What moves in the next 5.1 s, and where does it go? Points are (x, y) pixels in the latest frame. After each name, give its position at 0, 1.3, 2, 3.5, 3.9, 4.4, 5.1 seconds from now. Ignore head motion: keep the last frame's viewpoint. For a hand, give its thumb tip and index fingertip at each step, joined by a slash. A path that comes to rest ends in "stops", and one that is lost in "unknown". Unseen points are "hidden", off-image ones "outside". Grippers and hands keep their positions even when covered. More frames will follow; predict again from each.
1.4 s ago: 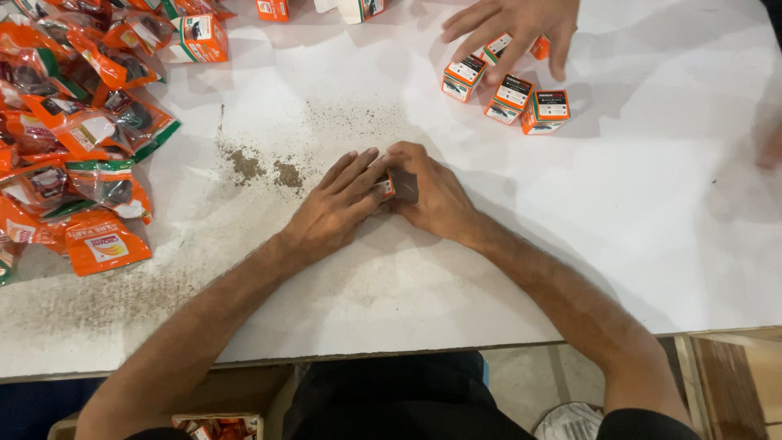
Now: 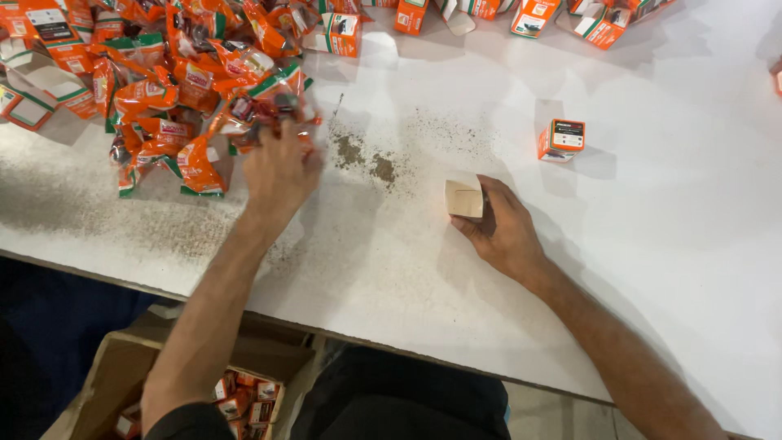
small orange carton: (466, 202) (467, 206) (465, 215) (554, 152) (711, 132) stops
small orange carton: hidden hidden hidden hidden outside (514, 187) (475, 215)
orange and green plastic packet: (279, 112) (464, 208) (464, 214) hidden hidden hidden hidden
left hand: (313, 153)/(287, 125) (465, 204)/(456, 180) (457, 194)/(454, 200) (474, 190)/(485, 169) (573, 16)/outside (508, 185)/(503, 125) (370, 128)/(312, 55)
right hand: (455, 217)/(476, 179) (464, 241)/(488, 191) (462, 240)/(475, 213) (535, 166)/(571, 126) (532, 170)/(557, 133) (517, 192)/(513, 164) (457, 237)/(485, 180)

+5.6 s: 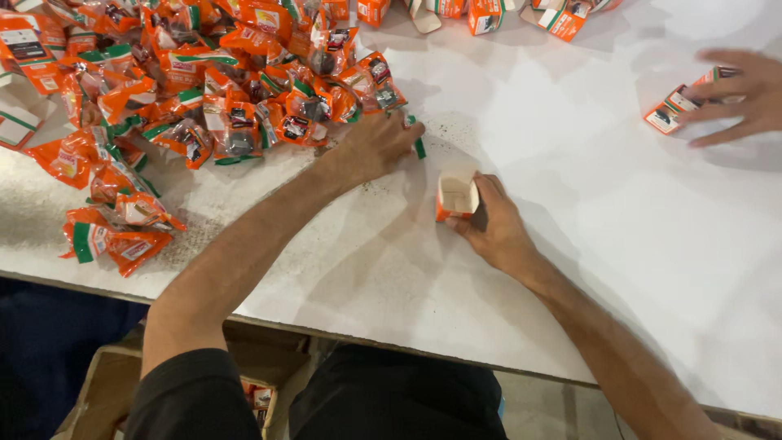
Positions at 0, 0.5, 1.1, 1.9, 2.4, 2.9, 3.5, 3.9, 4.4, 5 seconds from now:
small orange carton: (457, 197) (458, 195) (452, 194) (457, 195) (459, 197) (592, 85) stops
small orange carton: hidden hidden hidden hidden hidden hidden (497, 154) (472, 174) (459, 182) (456, 179)
orange and green plastic packet: (403, 134) (454, 195) (449, 197) hidden hidden hidden hidden hidden hidden hidden
orange and green plastic packet: (373, 83) (373, 83) (373, 83) (373, 83) (373, 83) (373, 83) (373, 83) (440, 122) (500, 152) (482, 166)
left hand: (411, 152)/(420, 127) (445, 217)/(456, 195) (447, 194)/(444, 180) (442, 198)/(453, 179) (445, 225)/(445, 209) (479, 55)/(491, 1) (426, 157)/(450, 131) (427, 148)/(426, 128) (452, 198)/(470, 170) (453, 175)/(446, 149)
right hand: (449, 221)/(467, 175) (450, 226)/(461, 190) (447, 224)/(467, 182) (450, 223)/(459, 199) (450, 226)/(456, 198) (478, 180)/(503, 137) (481, 175)/(507, 134) (465, 196)/(481, 153) (462, 206)/(473, 166) (458, 208)/(477, 163)

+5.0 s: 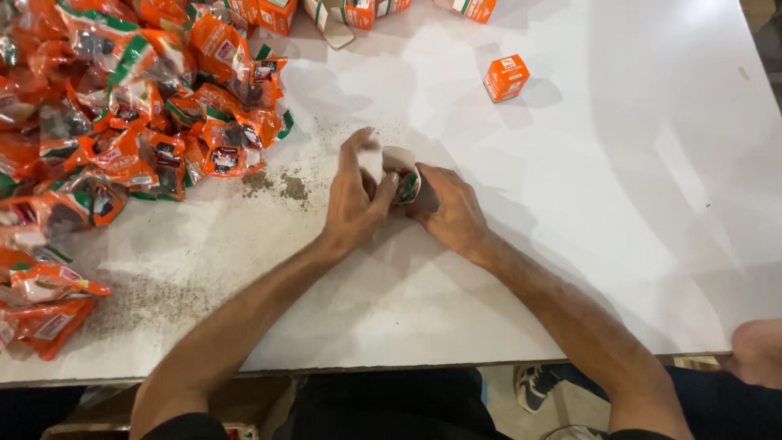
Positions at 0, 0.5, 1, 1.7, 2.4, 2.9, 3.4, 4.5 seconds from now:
small orange carton: (398, 181) (399, 180) (402, 185) (456, 126) (507, 95) stops
small orange carton: hidden hidden hidden hidden (416, 157) (399, 176) (399, 186) (390, 183)
orange and green plastic packet: (265, 126) (265, 126) (265, 126) (265, 126) (265, 126) (343, 152) (398, 172) (386, 176)
left hand: (394, 178)/(382, 152) (382, 169)/(393, 174) (398, 203)/(403, 182) (390, 156)/(394, 128) (381, 179)/(400, 134) (345, 163)/(348, 141) (396, 199)/(398, 172) (388, 178)/(395, 164)
right hand: (407, 209)/(417, 162) (404, 207)/(405, 172) (405, 205)/(424, 174) (430, 166)/(460, 115) (415, 174)/(432, 125) (397, 200)/(404, 153) (398, 210)/(404, 167) (397, 210)/(401, 175)

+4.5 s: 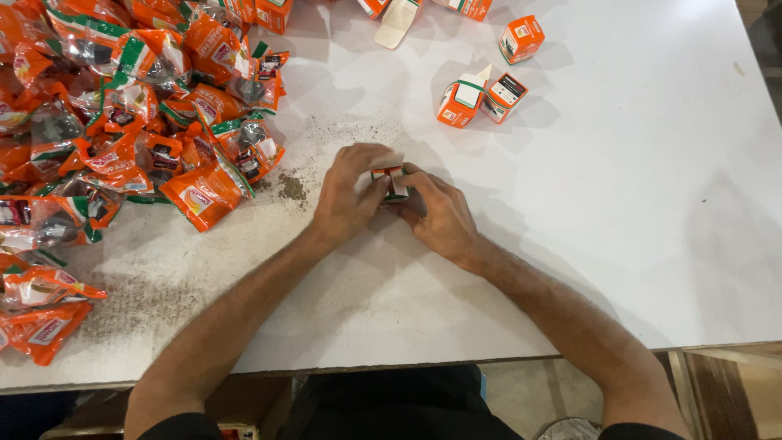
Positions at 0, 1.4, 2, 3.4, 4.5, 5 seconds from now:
small orange carton: (390, 185) (584, 118) stops
small orange carton: (462, 100) (468, 138) (384, 198) (379, 189) (440, 138) (485, 82)
orange and green plastic packet: (250, 148) (250, 148) (306, 152) (380, 198) hidden hidden
left hand: (387, 180)/(393, 166) (437, 181)/(463, 119) (319, 170)/(311, 136) (371, 182)/(378, 185) (380, 183)/(376, 164) (419, 28)/(422, 13)
right hand: (396, 211)/(400, 176) (452, 155)/(451, 128) (385, 221)/(391, 175) (397, 219)/(384, 180) (426, 177)/(439, 129) (407, 181)/(433, 130)

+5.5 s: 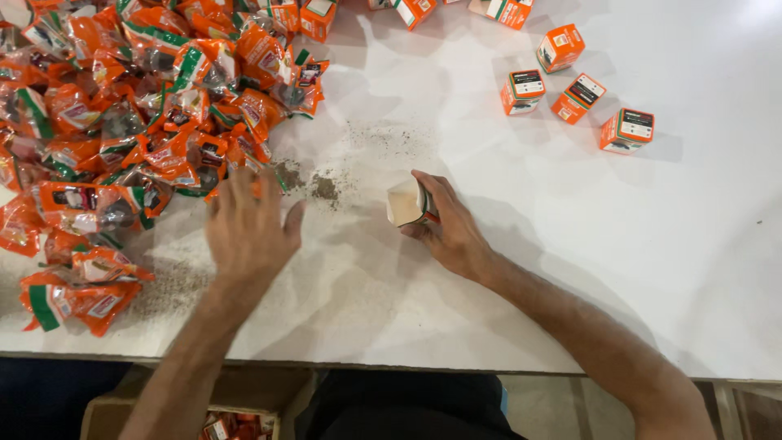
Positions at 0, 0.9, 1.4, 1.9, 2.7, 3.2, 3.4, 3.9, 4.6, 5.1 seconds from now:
small orange carton: (412, 203) (426, 211) (413, 203) (411, 204) (421, 204) (428, 213) (472, 153) (556, 110) stops
small orange carton: hidden hidden hidden hidden hidden hidden (440, 19) (475, 61) (424, 193) (417, 196)
orange and green plastic packet: (250, 186) (425, 204) (414, 202) (411, 212) hidden hidden hidden hidden hidden hidden
orange and green plastic packet: hidden hidden hidden hidden hidden hidden hidden hidden (377, 130) (419, 202)
left hand: (303, 206)/(285, 174) (416, 218)/(413, 202) (415, 200)/(412, 188) (405, 199)/(411, 197) (421, 223)/(423, 203) (412, 235)/(411, 232) (416, 180)/(423, 164) (443, 70)/(458, 56) (368, 143)/(362, 122) (408, 204)/(419, 193)
right hand: (404, 229)/(418, 170) (419, 236)/(417, 190) (422, 237)/(428, 184) (425, 235)/(416, 196) (428, 226)/(450, 195) (429, 228)/(437, 175) (458, 187)/(488, 135) (459, 172)/(502, 124) (421, 214)/(427, 169) (435, 220)/(427, 179)

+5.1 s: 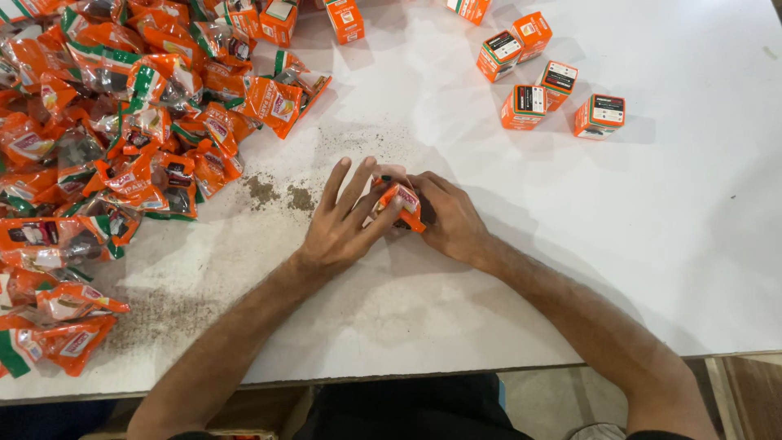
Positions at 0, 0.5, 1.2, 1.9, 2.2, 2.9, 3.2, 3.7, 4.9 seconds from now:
small orange carton: (396, 198) (390, 190) (382, 197) (393, 203) (390, 202) (499, 103) (560, 120) stops
small orange carton: hidden hidden hidden hidden hidden hidden hidden (411, 124) (400, 203)
orange and green plastic packet: (398, 204) (390, 190) (381, 193) hidden hidden hidden hidden hidden hidden
orange and green plastic packet: (272, 104) (272, 104) (272, 104) (272, 104) (272, 104) (272, 104) (272, 104) (272, 104) (383, 199)
left hand: (387, 207)/(397, 194) (389, 189)/(382, 163) (378, 188)/(377, 190) (383, 215)/(387, 199) (380, 221)/(385, 206) (373, 206)/(374, 185) (376, 89)/(367, 57) (407, 122)/(397, 101) (375, 213)/(381, 197)
right hand: (417, 220)/(405, 179) (404, 223)/(409, 175) (394, 224)/(391, 195) (393, 225)/(406, 192) (391, 225)/(404, 193) (490, 130)/(500, 83) (424, 174)/(424, 130) (430, 154)/(433, 124) (389, 221)/(388, 182)

